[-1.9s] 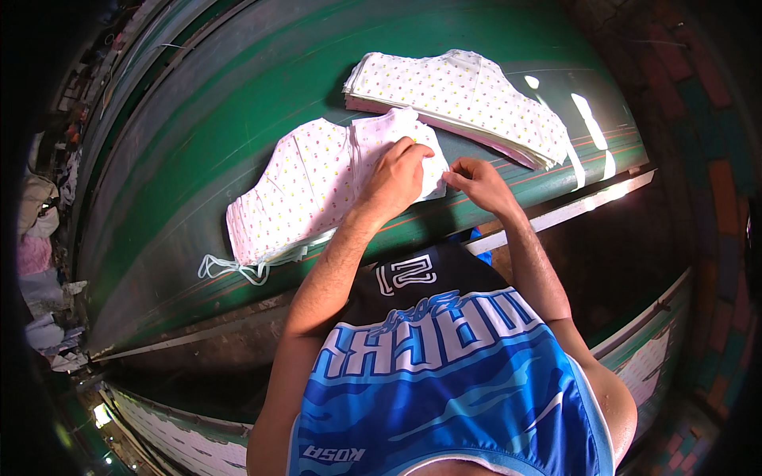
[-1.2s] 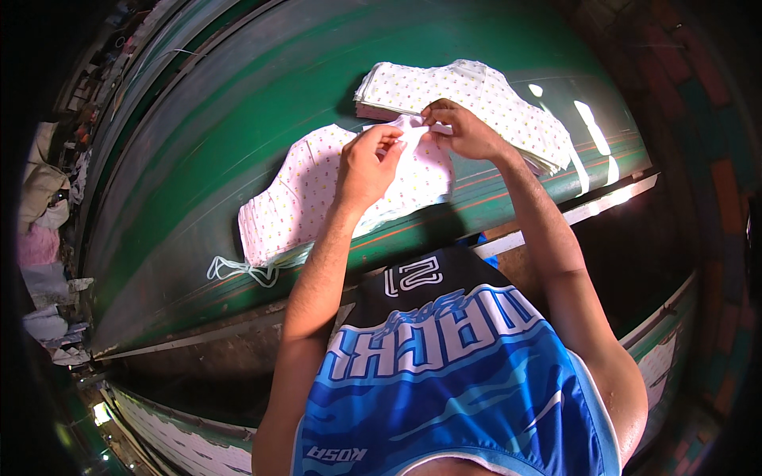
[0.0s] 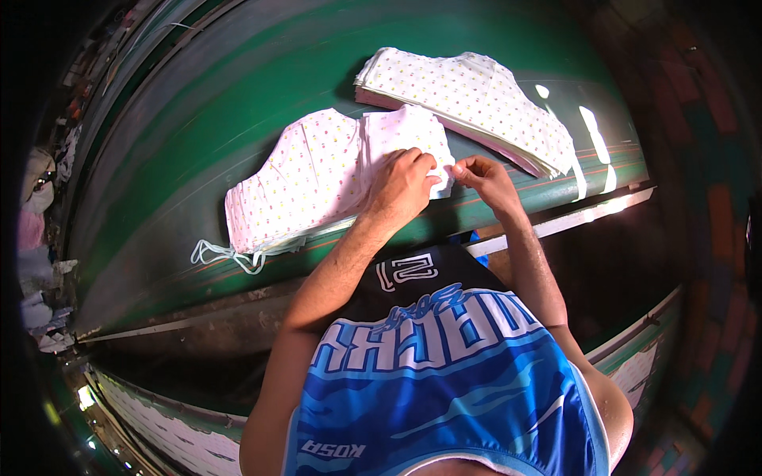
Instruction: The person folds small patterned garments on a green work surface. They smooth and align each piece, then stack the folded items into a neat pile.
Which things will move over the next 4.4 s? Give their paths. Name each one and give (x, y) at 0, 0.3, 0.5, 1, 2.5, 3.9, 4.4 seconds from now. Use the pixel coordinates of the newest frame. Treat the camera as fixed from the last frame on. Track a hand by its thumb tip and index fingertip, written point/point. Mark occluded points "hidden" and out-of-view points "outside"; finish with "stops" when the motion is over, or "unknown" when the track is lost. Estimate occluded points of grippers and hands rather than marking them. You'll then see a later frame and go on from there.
left hand: (437, 176)/(431, 168) (427, 171)/(427, 167) (431, 170)/(431, 162) (436, 158)/(434, 153) (368, 138)/(372, 115) (397, 131)/(382, 114) (416, 148)/(413, 134)
right hand: (454, 164)/(454, 170) (451, 166)/(455, 174) (451, 161)/(456, 173) (454, 156)/(454, 170) (414, 107)/(421, 104) (438, 128)/(427, 118) (436, 117)/(438, 112)

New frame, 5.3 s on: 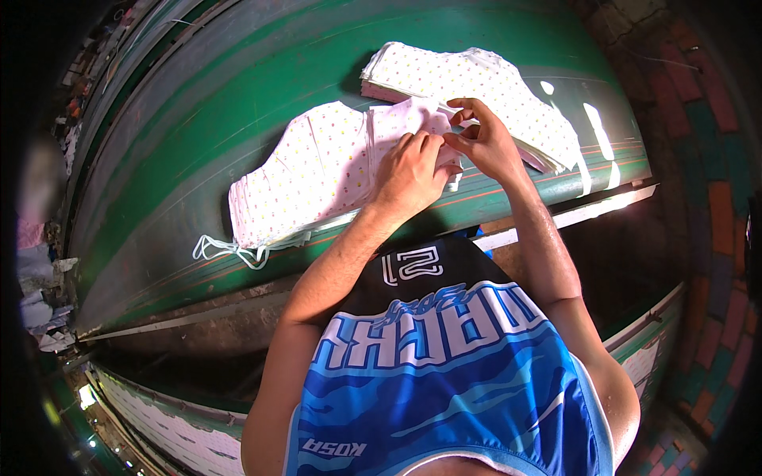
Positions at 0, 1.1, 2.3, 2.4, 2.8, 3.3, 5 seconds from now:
left hand: (447, 168)/(440, 144) (447, 154)/(437, 145) (424, 116)/(414, 114) (416, 116)/(406, 116) (396, 101)/(385, 107) (410, 151)/(398, 110) (392, 183)/(391, 175)
right hand: (444, 136)/(449, 106) (449, 146)/(463, 117) (438, 110)/(438, 103) (433, 106)/(436, 101) (423, 98)/(430, 96) (425, 106)/(431, 105) (458, 157)/(439, 149)

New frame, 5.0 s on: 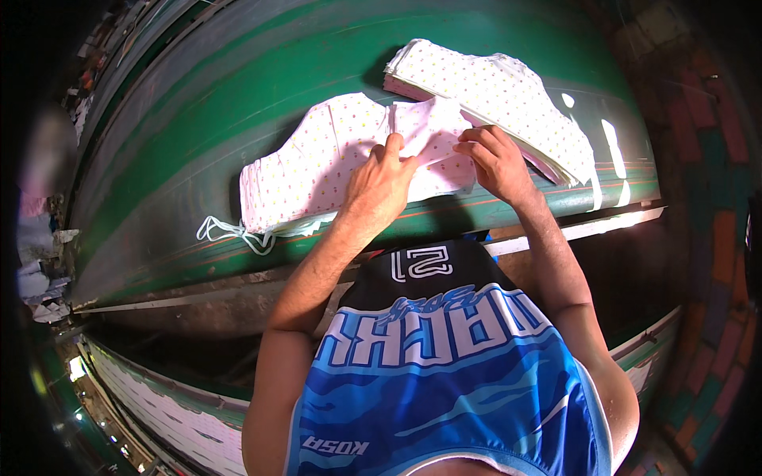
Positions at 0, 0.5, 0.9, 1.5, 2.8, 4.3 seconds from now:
left hand: (408, 176)/(407, 168) (389, 173)/(388, 165) (385, 175)/(382, 166) (377, 178)/(376, 166) (357, 188)/(353, 182) (330, 191)/(340, 174)
right hand: (475, 157)/(458, 147) (482, 158)/(460, 146) (484, 159)/(464, 147) (483, 161)/(464, 149) (484, 162)/(466, 149) (403, 199)/(394, 179)

